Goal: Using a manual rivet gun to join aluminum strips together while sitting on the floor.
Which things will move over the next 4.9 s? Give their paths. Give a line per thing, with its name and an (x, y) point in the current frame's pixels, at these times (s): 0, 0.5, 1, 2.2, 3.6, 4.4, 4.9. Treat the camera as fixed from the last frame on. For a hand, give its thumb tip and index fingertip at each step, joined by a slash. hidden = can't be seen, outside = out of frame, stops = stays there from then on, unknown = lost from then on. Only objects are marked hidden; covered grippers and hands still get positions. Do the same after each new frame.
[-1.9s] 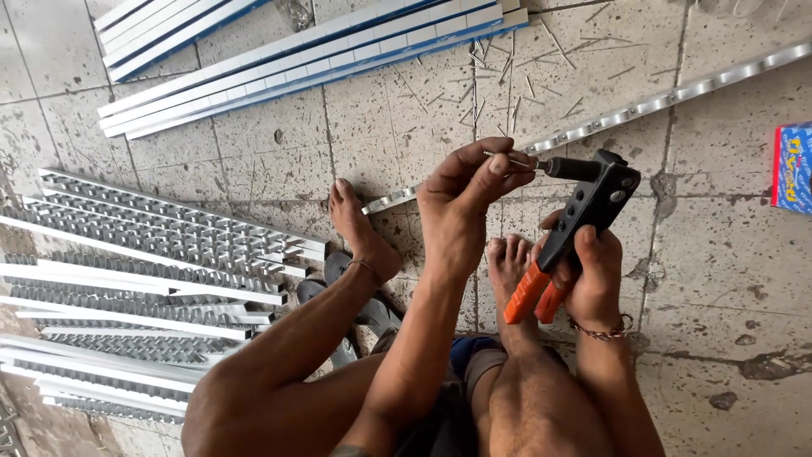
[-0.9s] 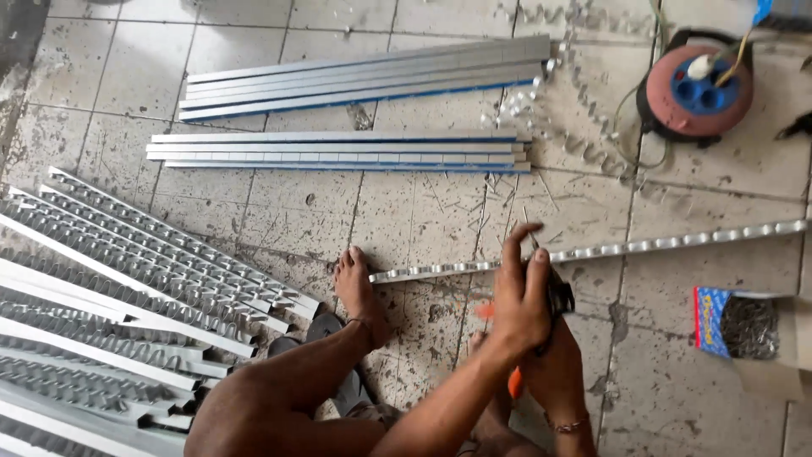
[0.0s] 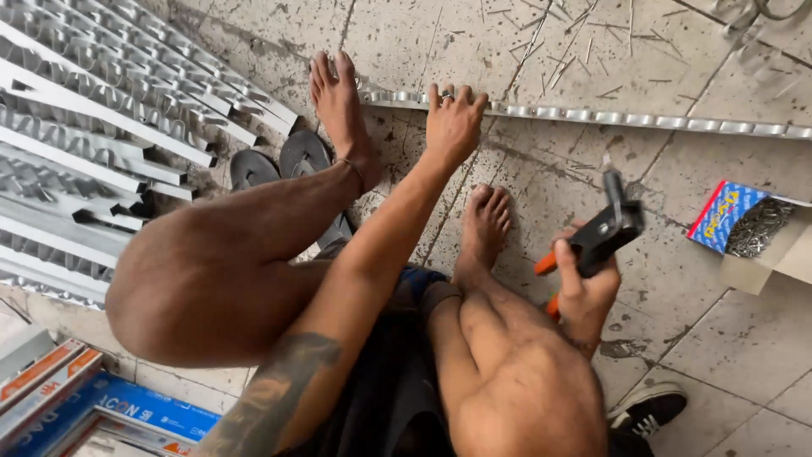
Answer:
black rivet gun with orange handles: (594, 244) (548, 200) (538, 169) (532, 186) (549, 182) (554, 188) (555, 192)
aluminum strip with wavy band: (603, 117) (609, 125) (599, 129) (615, 149) stops
left hand: (478, 131)/(480, 96) (510, 113)/(518, 102) (509, 111)/(520, 102) (574, 126)/(557, 150) (563, 107)/(589, 143) (576, 123)/(593, 152) (575, 121)/(594, 155)
right hand: (563, 251)/(578, 228) (529, 210)/(533, 197) (525, 168)/(530, 167) (527, 199)/(517, 214) (523, 215)/(520, 230) (524, 225)/(520, 242) (532, 220)/(523, 239)

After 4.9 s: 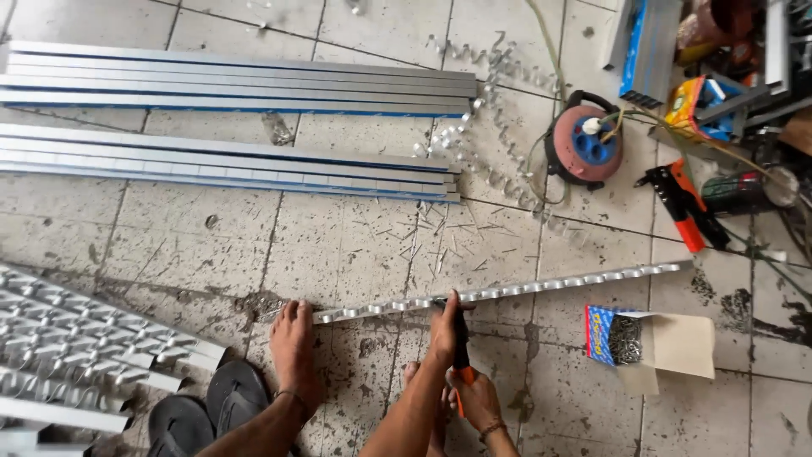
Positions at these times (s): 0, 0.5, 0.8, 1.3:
left hand: (452, 290)/(475, 307) (454, 287)/(474, 308) (448, 283)/(472, 308) (441, 294)/(460, 318)
right hand: (451, 371)/(450, 389) (479, 375)/(492, 381) (457, 359)/(462, 381) (457, 375)/(461, 390)

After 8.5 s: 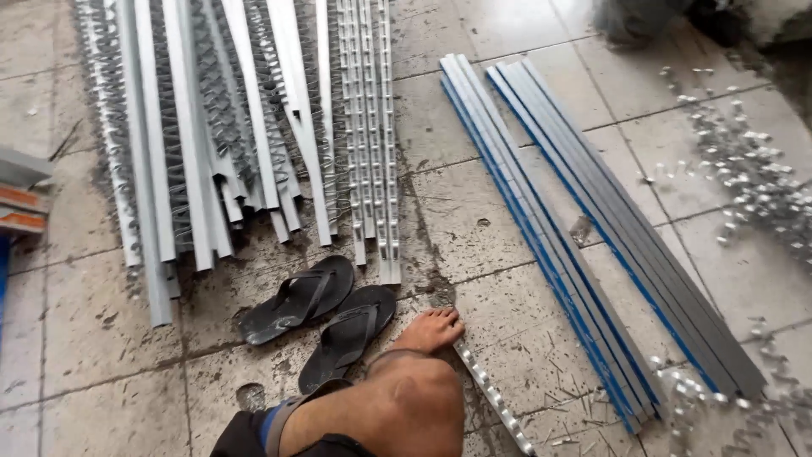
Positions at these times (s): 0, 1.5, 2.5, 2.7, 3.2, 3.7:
black rivet gun with orange handles: hidden (537, 368) (557, 364) (567, 365) (549, 375) (541, 393)
left hand: (455, 329)/(453, 327) (483, 230)/(476, 223) (507, 232)/(505, 226) (511, 230)/(501, 236) (508, 233)/(497, 232) (579, 358)/(553, 381)

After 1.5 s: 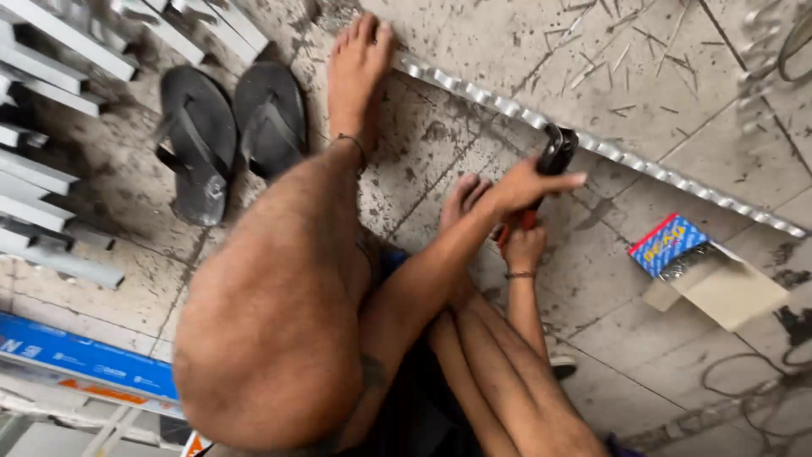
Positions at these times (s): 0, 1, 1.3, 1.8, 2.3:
black rivet gun with orange handles: (537, 188) (558, 181) (568, 189) (552, 192) (550, 205)
left hand: (386, 36)/(375, 22) (417, 29)/(416, 7) (419, 24)/(416, 34) (417, 33)/(409, 25) (591, 148)/(567, 174)
right hand: (510, 217)/(510, 234) (521, 211)/(520, 227) (543, 236)/(552, 255) (513, 226)/(512, 231) (521, 253)/(526, 260)

